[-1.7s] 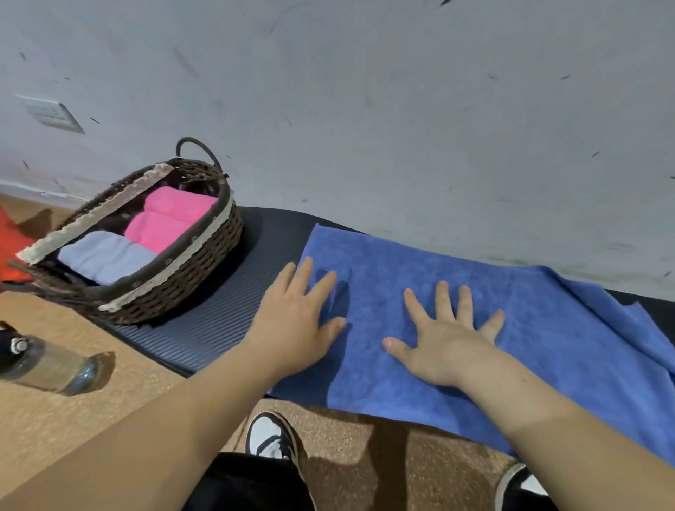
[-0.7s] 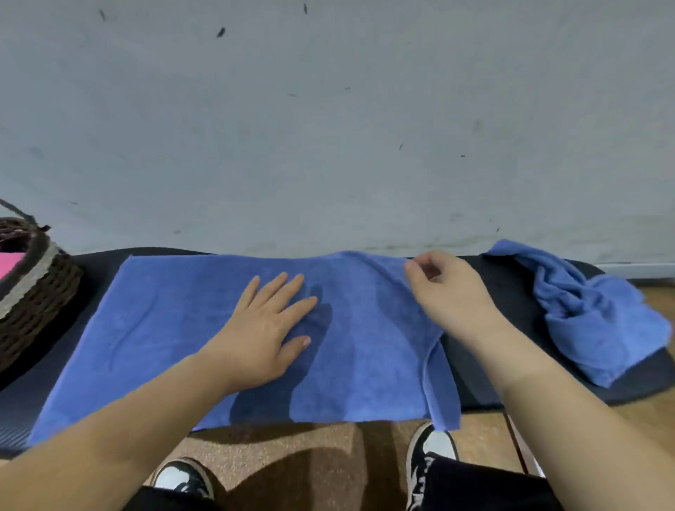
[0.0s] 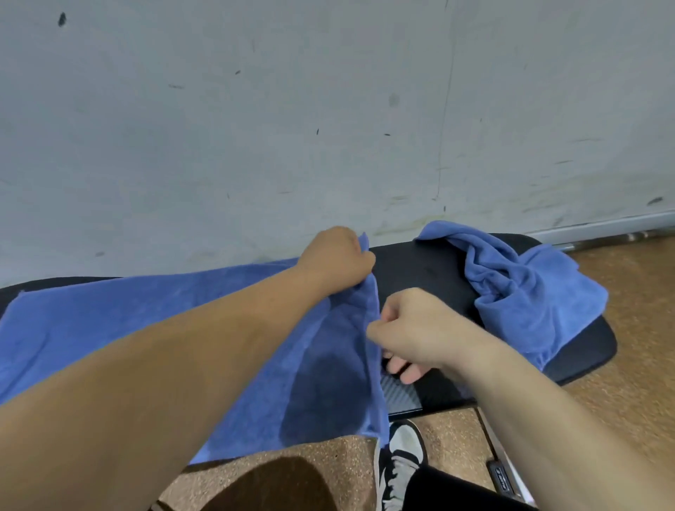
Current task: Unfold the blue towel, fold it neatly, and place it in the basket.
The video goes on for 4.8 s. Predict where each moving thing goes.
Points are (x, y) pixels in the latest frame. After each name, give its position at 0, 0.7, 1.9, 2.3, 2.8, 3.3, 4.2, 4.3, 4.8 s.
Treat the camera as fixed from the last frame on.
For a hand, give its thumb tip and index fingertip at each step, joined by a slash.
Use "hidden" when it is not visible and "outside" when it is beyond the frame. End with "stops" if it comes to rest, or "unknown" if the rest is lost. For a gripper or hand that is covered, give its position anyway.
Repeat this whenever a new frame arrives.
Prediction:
blue towel: (243, 369) (281, 356) (197, 409) (30, 387) (80, 398) (91, 398) (39, 403) (28, 405) (29, 404)
left hand: (359, 256)/(349, 265) (397, 265)/(372, 267) (276, 246)/(286, 237) (112, 287)/(116, 278) (74, 310)/(75, 295) (90, 368)/(84, 345) (89, 409)/(66, 420) (84, 405)/(63, 414) (62, 410)/(51, 426)
right hand: (380, 333)/(382, 341) (408, 347)/(428, 359) (278, 318)/(320, 337) (57, 388)/(98, 398) (49, 371)/(79, 384) (193, 373)/(220, 307) (150, 274)/(172, 273) (150, 276)/(156, 281) (155, 242)/(166, 246)

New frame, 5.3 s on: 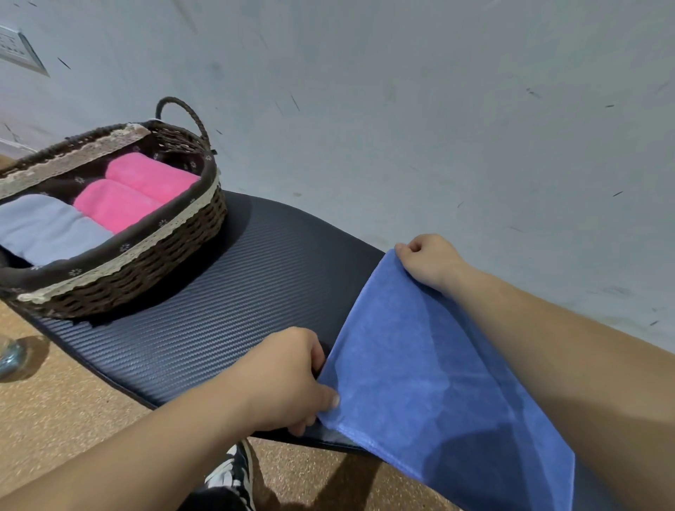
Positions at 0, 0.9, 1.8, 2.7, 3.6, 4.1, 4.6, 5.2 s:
blue towel: (438, 385) (422, 371) (416, 367) (429, 376) (500, 399) (513, 394) (521, 395) (527, 444)
left hand: (328, 396)/(320, 376) (292, 338)/(282, 333) (432, 471)/(428, 470) (435, 461)/(406, 358) outside/(479, 418) (432, 441)/(443, 442) (365, 421)/(413, 386) (416, 430)/(401, 423)
right hand: (401, 243)/(408, 263) (470, 378)/(490, 330) (546, 339)/(536, 338) (461, 381)/(479, 321) (511, 455)/(505, 372) outside/(526, 437) outside (650, 465)/(656, 486)

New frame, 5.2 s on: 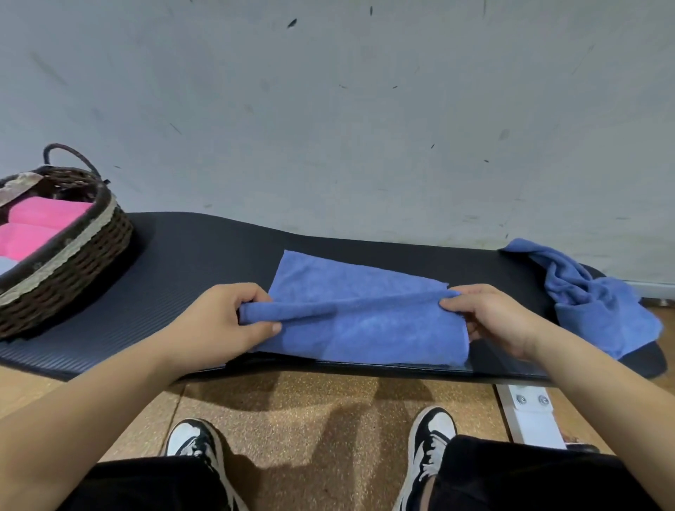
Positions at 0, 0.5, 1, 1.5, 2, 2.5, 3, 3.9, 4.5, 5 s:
blue towel: (359, 314) (364, 301) (363, 297) (356, 298) (362, 302) (386, 308) (385, 306) (410, 302) (383, 288) (133, 257)
left hand: (280, 324)/(269, 322) (290, 265)/(277, 272) (303, 271)/(284, 262) (302, 277)/(285, 283) (338, 255)/(324, 223) (418, 301)/(399, 258) (366, 299)/(349, 286) (416, 308)/(397, 268) (361, 295)/(375, 227) (130, 273)/(135, 259)
right hand: (442, 308)/(443, 316) (439, 282)/(434, 295) (437, 279)/(452, 278) (385, 317)/(394, 273) (379, 294)/(387, 266) (423, 288)/(413, 285) (390, 332)/(387, 280) (421, 276)/(414, 295) (397, 296)/(376, 282) (192, 247)/(189, 242)

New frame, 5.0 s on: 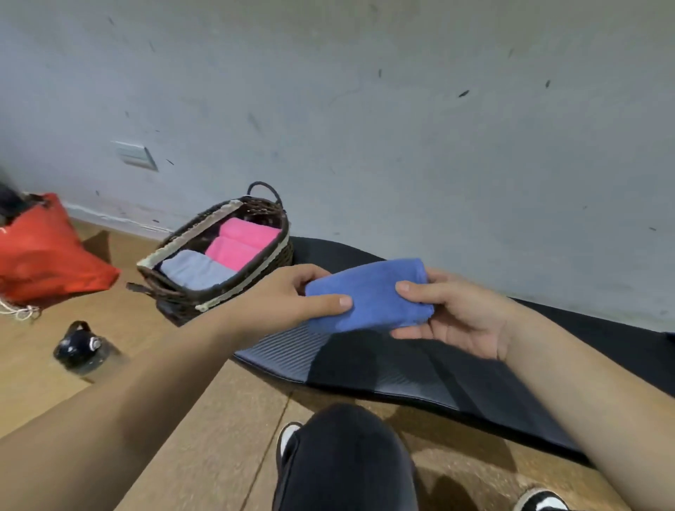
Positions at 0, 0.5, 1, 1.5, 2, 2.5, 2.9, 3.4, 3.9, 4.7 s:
blue towel: (369, 296) (255, 220) (253, 237) (258, 239) (233, 231) stops
blue towel: outside outside outside outside outside outside outside outside (558, 386) (537, 392)
left hand: (349, 304)/(341, 290) (222, 211)/(207, 199) (225, 224)/(218, 217) (263, 237)/(238, 226) (318, 216)/(306, 206) (623, 355)/(622, 328) (658, 395)/(666, 371) (576, 377)/(584, 356) (519, 363)/(528, 343) (494, 366)/(477, 360)
right hand: (397, 291)/(381, 283) (303, 227)/(305, 244) (294, 214)/(296, 232) (296, 216)/(296, 234) (379, 221)/(371, 242) outside outside outside (560, 391)/(549, 388) (572, 401)/(573, 400)

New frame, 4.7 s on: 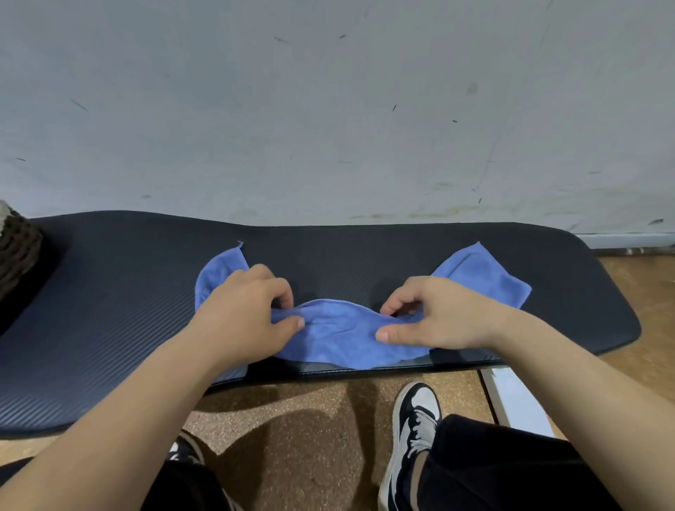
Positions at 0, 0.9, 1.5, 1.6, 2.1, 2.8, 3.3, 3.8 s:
blue towel: (348, 329) (332, 308) hidden hidden (310, 279) (289, 302) stops
left hand: (305, 315)/(287, 315) (232, 253)/(227, 265) (18, 141)/(42, 159) (37, 169)/(53, 183) (163, 219)/(160, 228) (252, 311)/(223, 266) (185, 337)/(173, 281) (318, 343)/(310, 287)
right hand: (381, 326)/(385, 323) (391, 248)/(411, 274) (576, 221)/(620, 245) (610, 198)/(660, 230) (411, 184)/(419, 194) (294, 311)/(304, 264) (236, 349)/(254, 291) (383, 298)/(394, 265)

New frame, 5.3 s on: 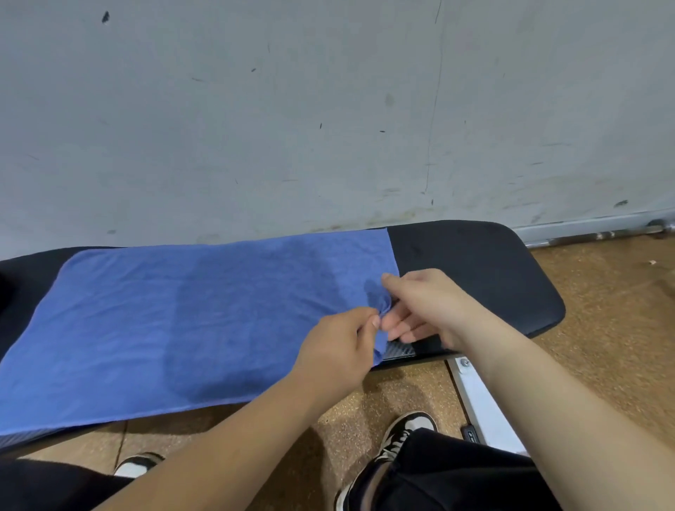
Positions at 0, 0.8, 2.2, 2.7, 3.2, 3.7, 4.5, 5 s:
blue towel: (206, 321) (199, 317) (151, 331) (100, 348) (116, 347) (136, 340) (136, 334) (164, 322)
left hand: (374, 317)/(372, 335) (382, 342)/(365, 349) (184, 349)/(165, 365) (82, 381)/(69, 389) (74, 380)/(54, 390) (78, 368)/(65, 369) (194, 365)/(175, 329) (176, 348)/(184, 301)
right hand: (384, 281)/(387, 300) (394, 267)/(402, 278) (230, 190)/(235, 191) (133, 237)/(136, 241) (144, 238)/(139, 241) (198, 296)/(230, 260) (234, 323)/(245, 277) (230, 358)/(263, 298)

